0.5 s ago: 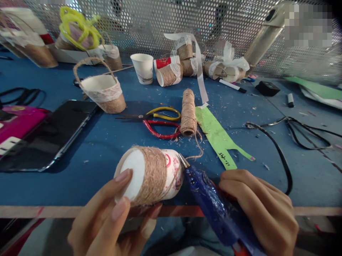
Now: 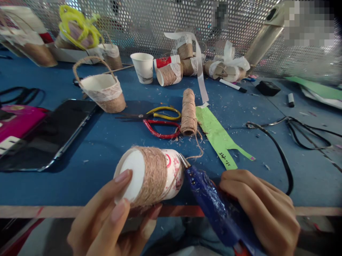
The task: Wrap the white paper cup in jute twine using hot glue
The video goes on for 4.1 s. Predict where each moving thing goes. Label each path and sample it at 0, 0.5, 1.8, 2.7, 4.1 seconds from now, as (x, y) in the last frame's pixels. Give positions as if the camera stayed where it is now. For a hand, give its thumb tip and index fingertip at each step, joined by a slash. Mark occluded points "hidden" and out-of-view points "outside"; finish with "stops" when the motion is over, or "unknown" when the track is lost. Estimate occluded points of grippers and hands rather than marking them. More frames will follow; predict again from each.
left hand: (136, 198)/(124, 200) (150, 204)/(134, 200) (135, 191)/(116, 203) (134, 193)/(120, 205) unknown
right hand: (226, 183)/(218, 197) (224, 187)/(217, 197) (226, 207)/(217, 195) (226, 209)/(218, 199) (231, 219)/(222, 203)

